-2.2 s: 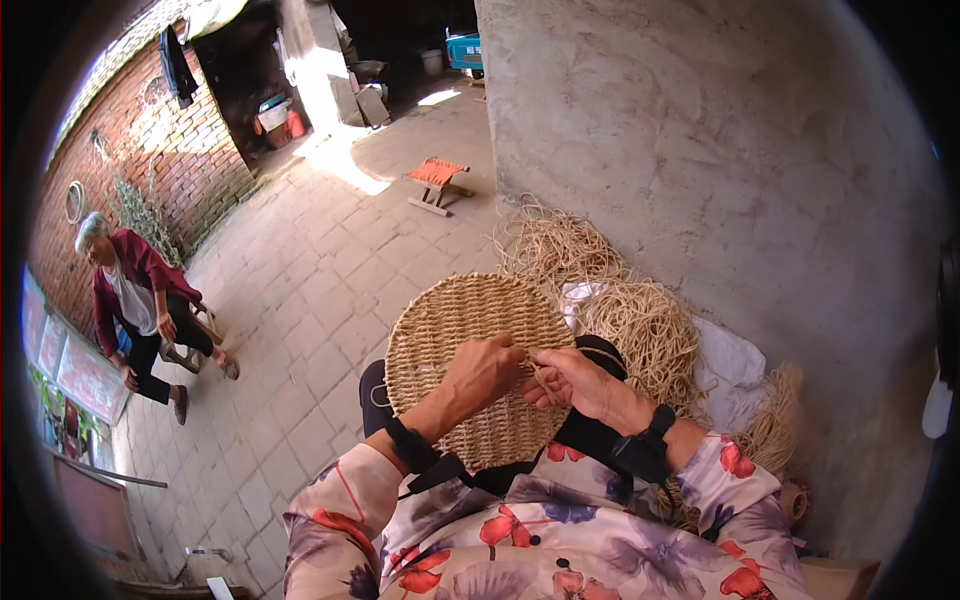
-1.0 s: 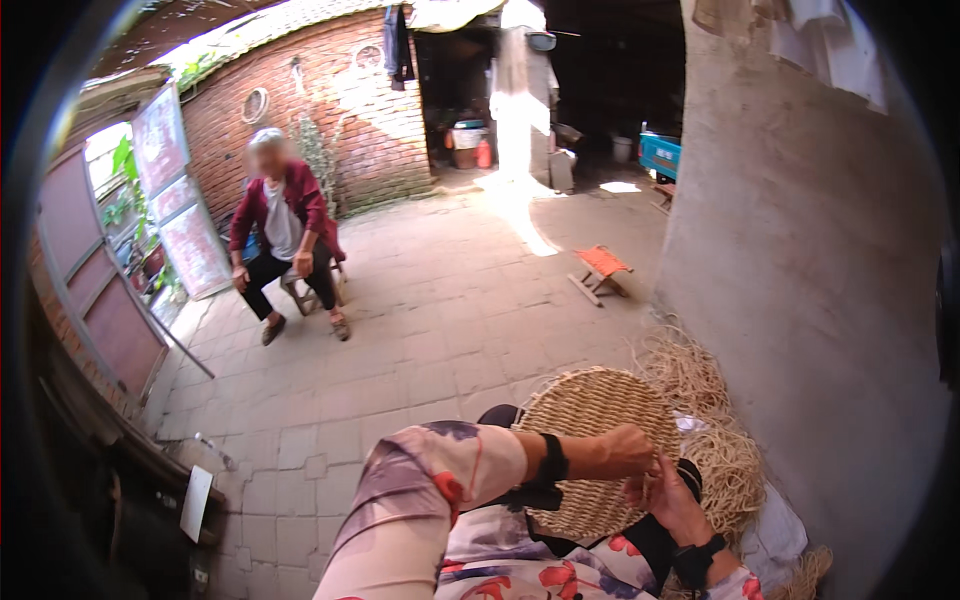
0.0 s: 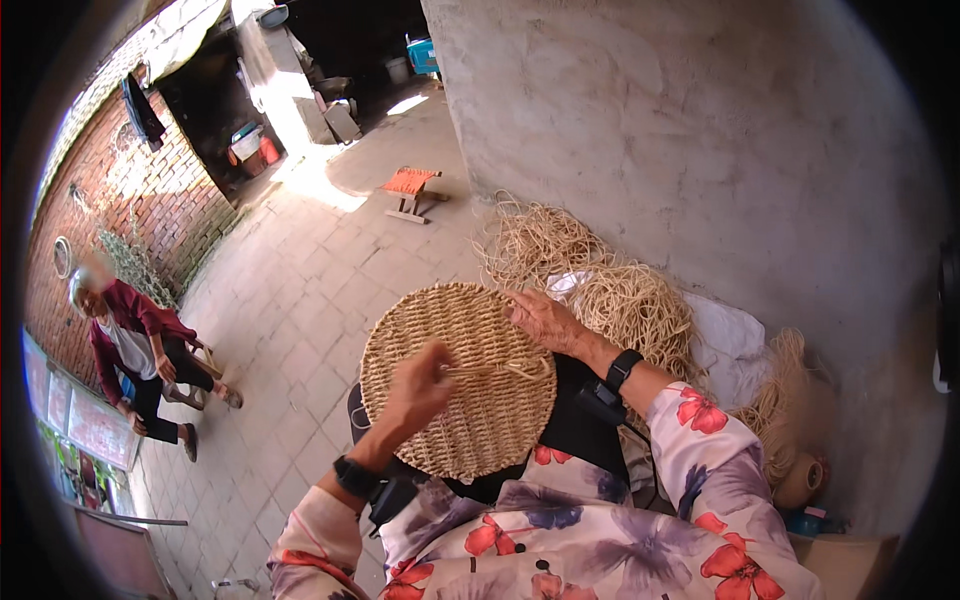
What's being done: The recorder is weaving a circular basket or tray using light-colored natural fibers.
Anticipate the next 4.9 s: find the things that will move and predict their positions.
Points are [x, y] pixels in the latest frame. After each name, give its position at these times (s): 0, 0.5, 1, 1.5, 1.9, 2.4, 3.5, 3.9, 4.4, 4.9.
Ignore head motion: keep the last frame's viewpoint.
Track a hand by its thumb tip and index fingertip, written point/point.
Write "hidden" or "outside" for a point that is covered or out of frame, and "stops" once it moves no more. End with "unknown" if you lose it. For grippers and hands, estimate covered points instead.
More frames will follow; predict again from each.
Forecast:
straw weaving strands: [501, 366] [410, 381] [438, 373] [468, 370] [469, 367] [458, 374] [482, 376] [481, 362] [480, 373] [466, 377]
left hand: [446, 375]/[442, 365] [347, 385]/[343, 375] [406, 374]/[404, 355] [453, 378]/[450, 372] [460, 378]/[459, 374] [447, 388]/[448, 380] [463, 385]/[465, 364] [461, 369]/[452, 367] [459, 381]/[457, 373] [431, 383]/[423, 373]
right hand: [504, 318]/[503, 291] [506, 313]/[509, 284] [460, 381]/[449, 366] [493, 369]/[485, 364] [480, 369]/[487, 368] [469, 375]/[474, 376] [483, 347]/[474, 364] [480, 350]/[471, 361] [476, 379]/[470, 360] [510, 312]/[513, 286]

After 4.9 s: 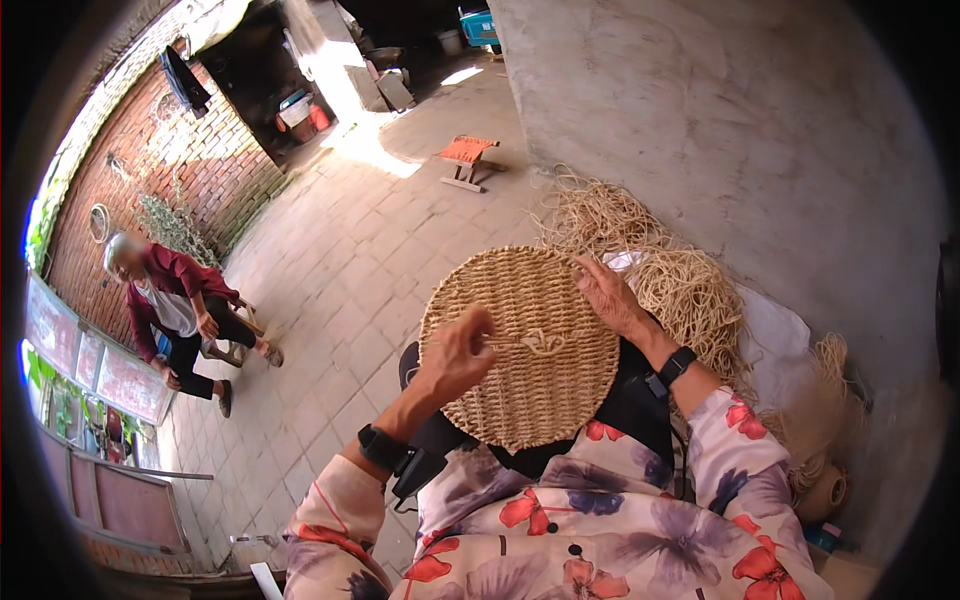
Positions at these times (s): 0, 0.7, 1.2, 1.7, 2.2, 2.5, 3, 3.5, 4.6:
straw weaving strands: [528, 342] [465, 353] [481, 347] [409, 363] [473, 342] [488, 344] [482, 343] [503, 364] [509, 343]
left hand: [491, 346]/[484, 335] [422, 371]/[419, 365] [445, 356]/[442, 345] [375, 366]/[384, 376] [454, 339]/[461, 337] [470, 347]/[468, 342] [470, 356]/[468, 354] [481, 360]/[475, 350] [478, 340]/[473, 337]
right hand: [577, 280]/[578, 256] [528, 291]/[526, 255] [522, 288]/[513, 279] [482, 302]/[479, 277] [497, 339]/[488, 330] [514, 340]/[508, 333] [491, 347]/[499, 345] [483, 341]/[481, 355] [504, 319]/[494, 337]

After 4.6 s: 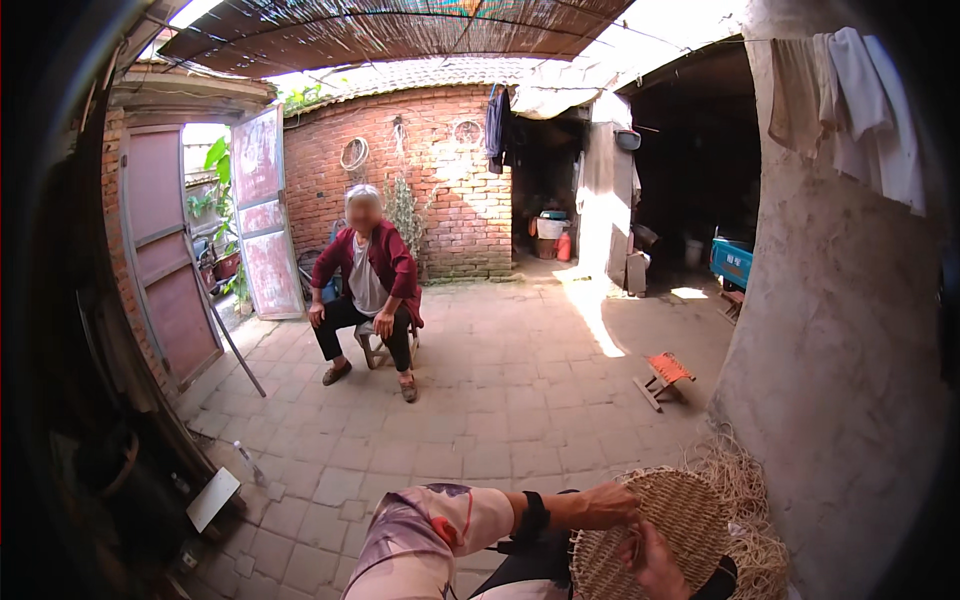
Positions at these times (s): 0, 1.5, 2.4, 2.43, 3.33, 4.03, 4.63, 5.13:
straw weaving strands: [638, 537] [586, 507] [625, 524] [624, 524] [605, 515] [608, 515] [601, 511] [595, 502]
left hand: [621, 522]/[618, 518] [565, 489]/[563, 476] [590, 516]/[598, 494] [593, 517]/[600, 496] [599, 515]/[606, 500] [604, 516]/[608, 500] [594, 507]/[600, 490] [599, 511]/[609, 498]
right hand: [647, 519]/[630, 527] [715, 503]/[734, 490] [642, 515]/[638, 515] [640, 516]/[637, 516] [622, 524]/[616, 514] [612, 519]/[614, 516] [609, 517]/[617, 515] [606, 502]/[610, 503]

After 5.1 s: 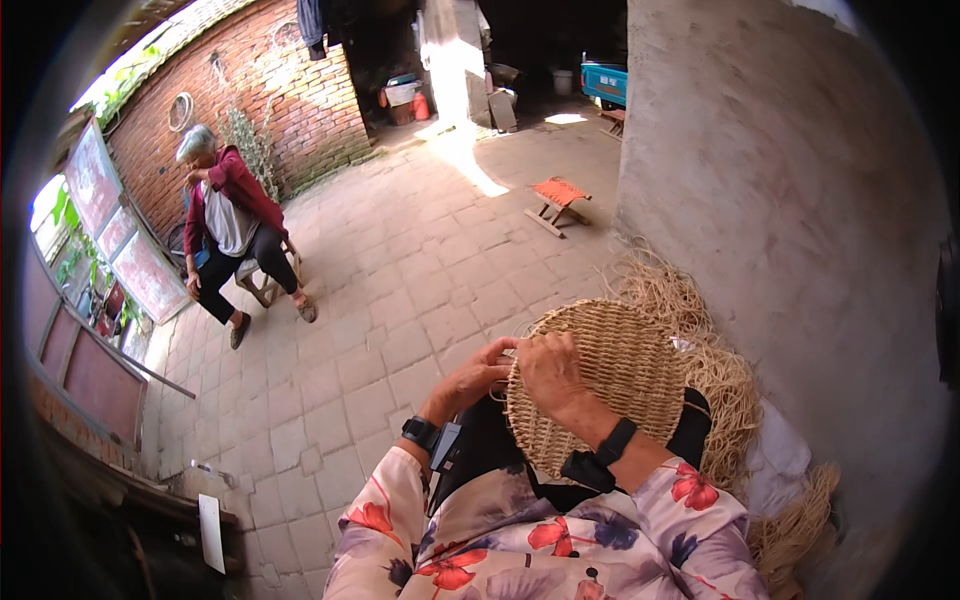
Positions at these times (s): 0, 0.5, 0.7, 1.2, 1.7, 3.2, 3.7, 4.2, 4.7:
straw weaving strands: [511, 360] [513, 375] [494, 371] [500, 370] [495, 372] [493, 361] [483, 370] stops
left hand: [519, 369]/[526, 349] [493, 363]/[489, 350] [477, 364]/[471, 354] [494, 369]/[492, 363] [485, 373]/[481, 363] [485, 354]/[484, 351] [550, 377]/[550, 374] [538, 370]/[540, 367] [594, 388]/[596, 385]
right hand: [524, 356]/[528, 356] [544, 391]/[562, 340] [568, 400]/[582, 354] [670, 382]/[681, 363] [678, 382]/[683, 371] [682, 401]/[680, 396] stops

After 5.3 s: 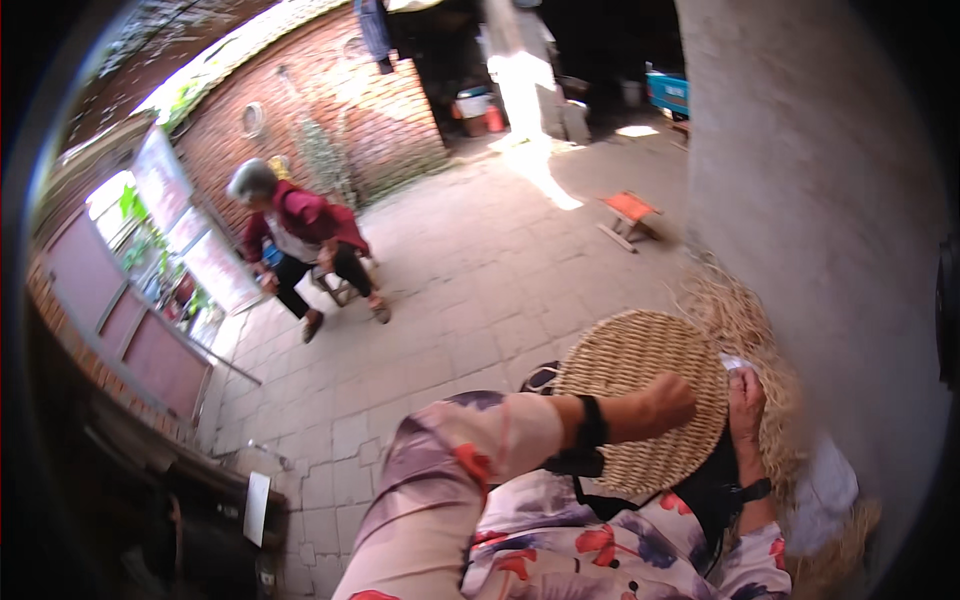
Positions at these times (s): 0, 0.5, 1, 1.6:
left hand: [673, 414]/[663, 417] [632, 377]/[627, 378] [633, 390]/[637, 388] [626, 389]/[628, 385]
right hand: [735, 378]/[733, 381] [708, 367]/[708, 367] [724, 421]/[727, 415] [722, 416]/[722, 416]

